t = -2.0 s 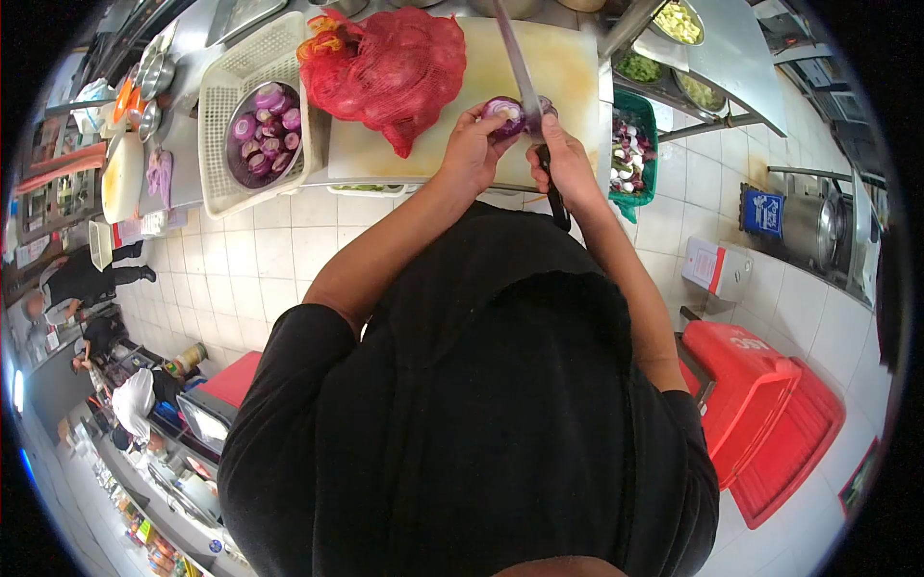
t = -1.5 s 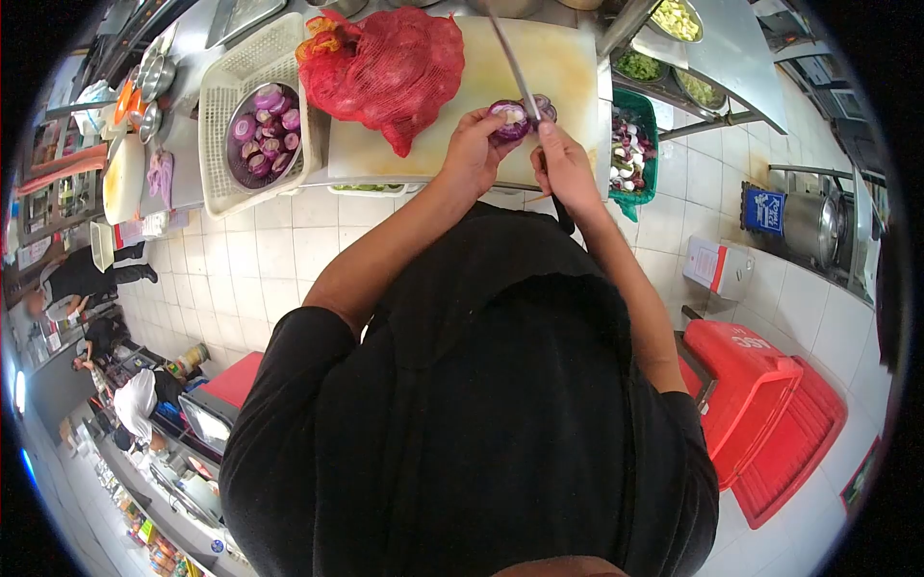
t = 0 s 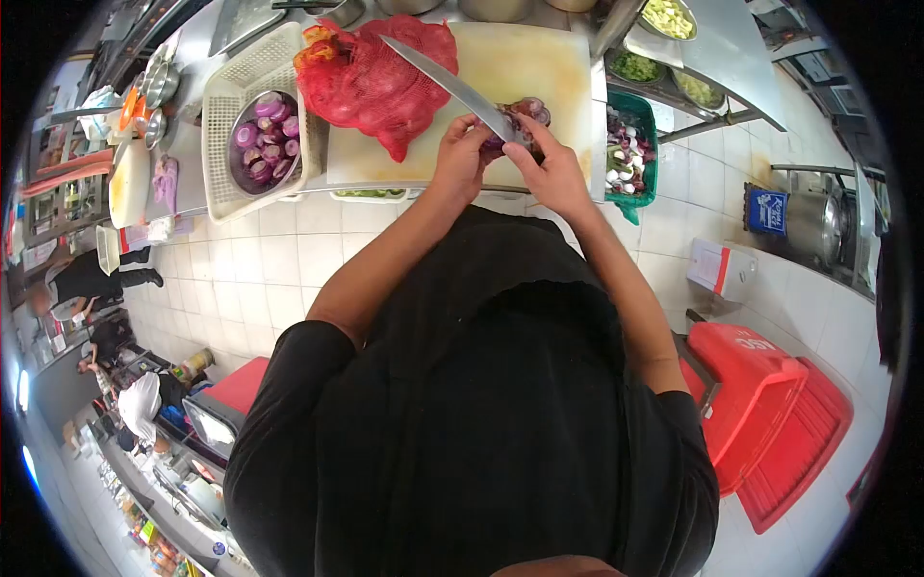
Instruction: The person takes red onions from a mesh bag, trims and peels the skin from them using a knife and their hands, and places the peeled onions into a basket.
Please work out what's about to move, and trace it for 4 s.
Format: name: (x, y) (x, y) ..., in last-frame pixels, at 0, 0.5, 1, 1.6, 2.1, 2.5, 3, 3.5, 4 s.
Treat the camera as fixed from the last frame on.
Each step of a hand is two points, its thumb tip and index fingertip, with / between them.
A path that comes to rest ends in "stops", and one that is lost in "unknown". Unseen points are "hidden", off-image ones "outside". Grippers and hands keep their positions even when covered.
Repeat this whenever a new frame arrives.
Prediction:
large black-handled kitchen knife: (482, 108) (503, 103) (494, 100) (482, 113) (508, 118) (477, 118) (530, 103) (532, 105) (490, 95)
right hand: (506, 150)/(519, 119) (524, 130)/(513, 130) (523, 136)/(526, 120) (509, 149)/(515, 126) (523, 134)/(527, 118) (505, 149)/(512, 122) (549, 116)/(537, 136) (552, 111)/(519, 132) (510, 133)/(517, 115)

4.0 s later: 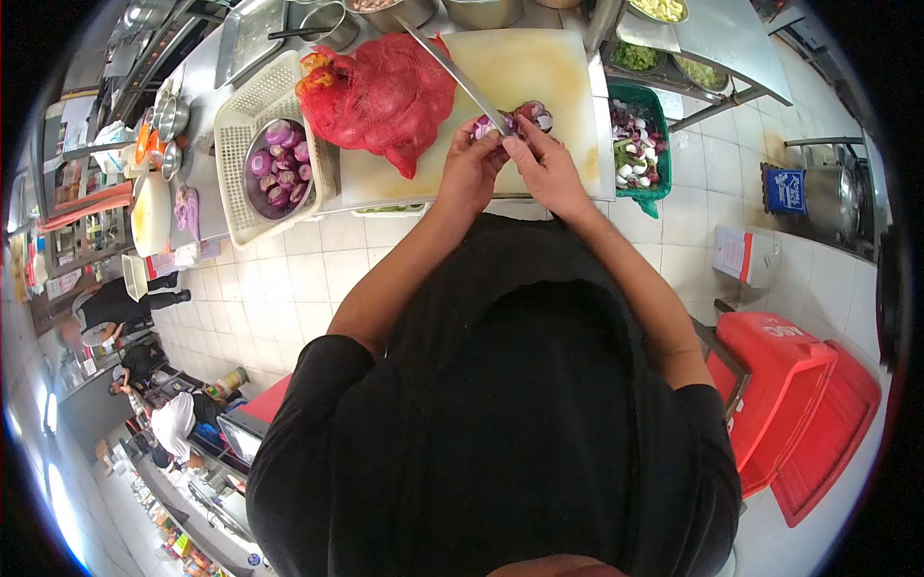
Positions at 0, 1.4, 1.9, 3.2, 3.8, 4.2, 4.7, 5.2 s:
large black-handled kitchen knife: (485, 105) (520, 109) (477, 118) (532, 161) (586, 162) (589, 133) (521, 136) (534, 128)
small peeled red onion: (488, 131) (439, 145) (431, 143) (430, 136) (443, 123) (308, 139) (230, 165) (226, 163)
left hand: (491, 131)/(490, 117) (424, 132)/(453, 118) (415, 128)/(453, 128) (419, 129)/(445, 123) (440, 125)/(449, 111) (324, 140)/(312, 123) (242, 161)/(224, 155) (266, 118)/(257, 104)
right hand: (509, 142)/(516, 122) (539, 126)/(522, 137) (500, 128)/(477, 154) (551, 177)/(541, 195) (605, 175)/(598, 194) (606, 166)/(597, 183) (536, 155)/(540, 171) (541, 159)/(541, 171)

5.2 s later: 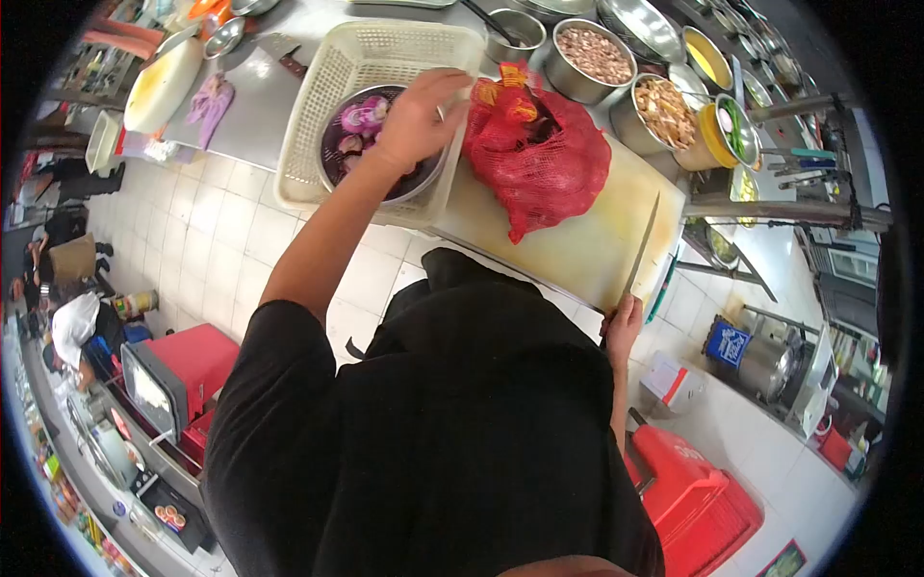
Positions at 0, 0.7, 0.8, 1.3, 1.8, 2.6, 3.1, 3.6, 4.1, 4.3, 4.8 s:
large black-handled kitchen knife: (635, 268) (635, 274) (635, 275) (635, 280) (641, 281) (639, 280) (641, 278) (633, 282) (648, 294) (632, 293) (621, 310)
dark red onion: hidden hidden hidden hidden hidden hidden hidden hidden (622, 237) (612, 250) (605, 263)
left hand: (465, 105)/(469, 82) (584, 152)/(573, 134) (584, 144)/(580, 138) (546, 147)/(555, 117) (560, 166)/(585, 125) (534, 169)/(531, 136) (536, 170)/(535, 150) (543, 147)/(532, 118) (617, 242)/(622, 217) (605, 257)/(616, 239) (601, 271)/(609, 249)
right hand: (629, 295)/(619, 300) (622, 300)/(618, 299) (625, 299)/(622, 300) (630, 306)/(627, 306) (637, 306)/(626, 307) (638, 303)/(625, 305) (640, 305)/(626, 309) (633, 301)/(621, 306) (639, 320)/(631, 325) (626, 320)/(620, 328) (619, 346)/(630, 324)

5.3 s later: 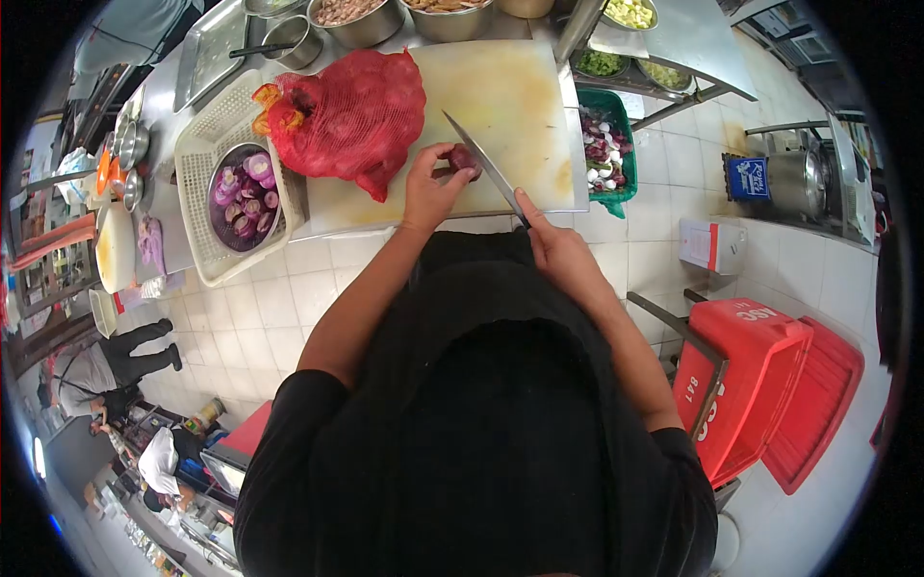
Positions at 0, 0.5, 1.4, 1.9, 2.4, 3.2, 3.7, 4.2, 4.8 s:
large black-handled kitchen knife: (500, 182) (490, 175) (485, 170) (484, 165) (517, 155) (520, 168) (511, 171) (498, 154) (493, 153)
onion end slice with tip: hidden hidden hidden (482, 153) (518, 143) stops
left hand: (471, 172)/(455, 149) (468, 169)/(453, 148) (470, 171)/(455, 149) (456, 173)/(442, 148) (453, 188)/(447, 164) (463, 140)/(455, 140) (469, 144)/(457, 139) stops
right hand: (533, 236)/(522, 190) (533, 233)/(514, 188) (524, 223)/(503, 179) (514, 209)/(501, 170) (536, 197)/(533, 158) (549, 219)/(537, 173) (550, 228)/(535, 181) (531, 212)/(516, 167) (524, 213)/(509, 167)

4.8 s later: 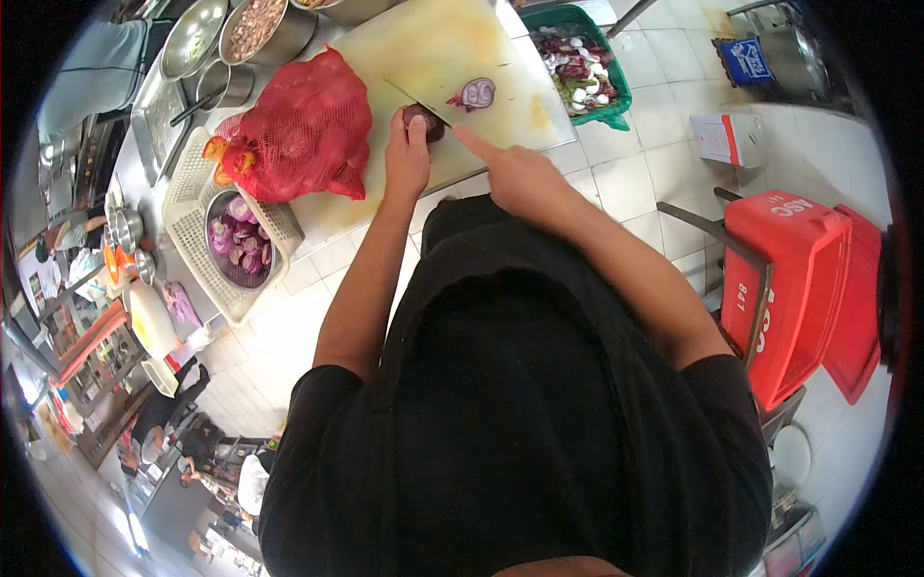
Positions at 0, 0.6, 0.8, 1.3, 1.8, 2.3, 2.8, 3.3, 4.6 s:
large black-handled kitchen knife: (440, 120) (442, 118) (445, 118) (471, 108) (476, 96) (434, 111) (387, 106) (444, 65) (437, 82)
dark red onion: (424, 124) (422, 121) (420, 120) (411, 119) (392, 126) (406, 119) (403, 127) (421, 130) (421, 141)
left hand: (418, 118)/(409, 111) (445, 117)/(403, 108) (438, 117)/(395, 104) (399, 126)/(383, 105) (373, 131)/(377, 107) (402, 123)/(383, 100) (411, 131)/(386, 107) (414, 137)/(400, 110) (420, 149)/(408, 125)
right hand: (495, 170)/(462, 128) (487, 160)/(461, 118) (485, 156)/(461, 114) (503, 143)/(484, 101) (498, 127)/(486, 129) (442, 120)/(441, 91) (425, 144)/(432, 99) (474, 90)/(460, 101) (460, 101)/(453, 104)

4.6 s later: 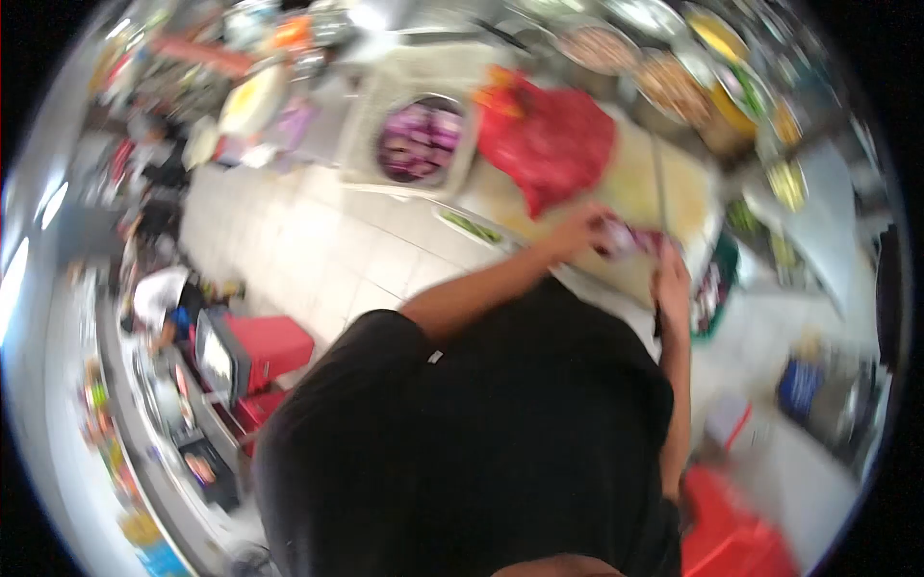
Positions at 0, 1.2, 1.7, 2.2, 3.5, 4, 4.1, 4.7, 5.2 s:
large black-handled kitchen knife: (663, 219) (670, 230) (670, 246) (658, 224) (623, 211) (626, 220) (642, 233) (639, 223) (613, 208)
right hand: (665, 243)/(653, 239) (645, 239)/(656, 231) (673, 252)/(663, 248) (658, 255)/(659, 239) (634, 261)/(647, 239) (637, 255)/(635, 242) (647, 251)/(635, 249) (642, 250)/(646, 239) (624, 253)/(637, 234)

